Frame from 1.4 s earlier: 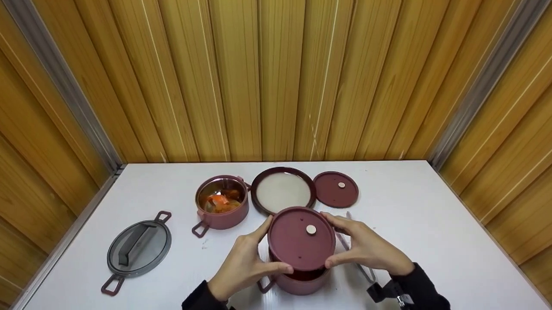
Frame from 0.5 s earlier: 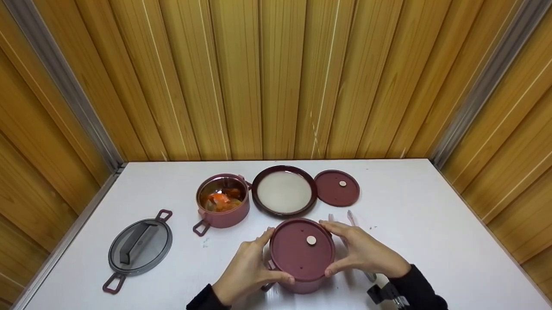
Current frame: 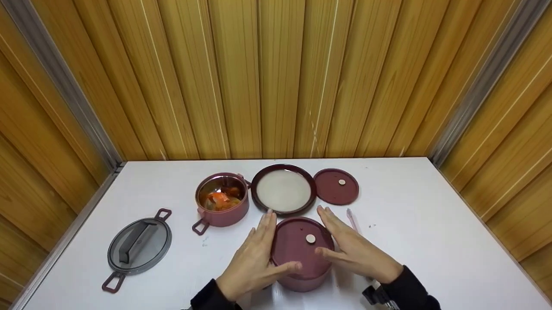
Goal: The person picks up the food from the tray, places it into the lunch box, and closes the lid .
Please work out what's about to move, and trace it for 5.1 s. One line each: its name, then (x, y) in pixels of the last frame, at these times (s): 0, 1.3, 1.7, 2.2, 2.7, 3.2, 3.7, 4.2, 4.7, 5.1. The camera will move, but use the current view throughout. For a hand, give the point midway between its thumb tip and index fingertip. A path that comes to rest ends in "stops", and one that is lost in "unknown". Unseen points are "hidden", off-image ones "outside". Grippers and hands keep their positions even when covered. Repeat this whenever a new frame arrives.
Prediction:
right hand: (321, 232) (315, 242) (313, 243) (310, 244) (310, 243) (310, 242) (319, 223) (349, 189) (364, 193) (361, 200)

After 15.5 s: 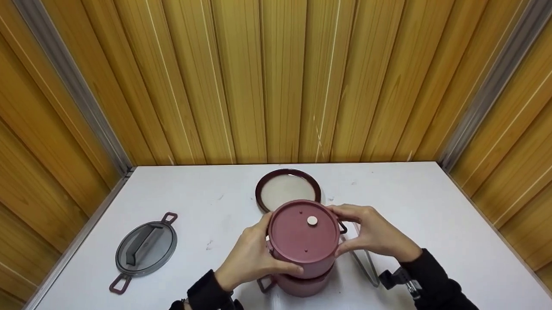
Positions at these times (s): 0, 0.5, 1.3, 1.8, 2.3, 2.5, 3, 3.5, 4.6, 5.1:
left hand: (301, 242) (300, 247) (277, 276) (269, 268) (267, 259) (267, 257) (268, 258) (268, 229) (276, 223) (276, 220)
right hand: (332, 234) (331, 241) (328, 242) (331, 252) (331, 258) (339, 255) (335, 257) (336, 231) (332, 226) (331, 224)

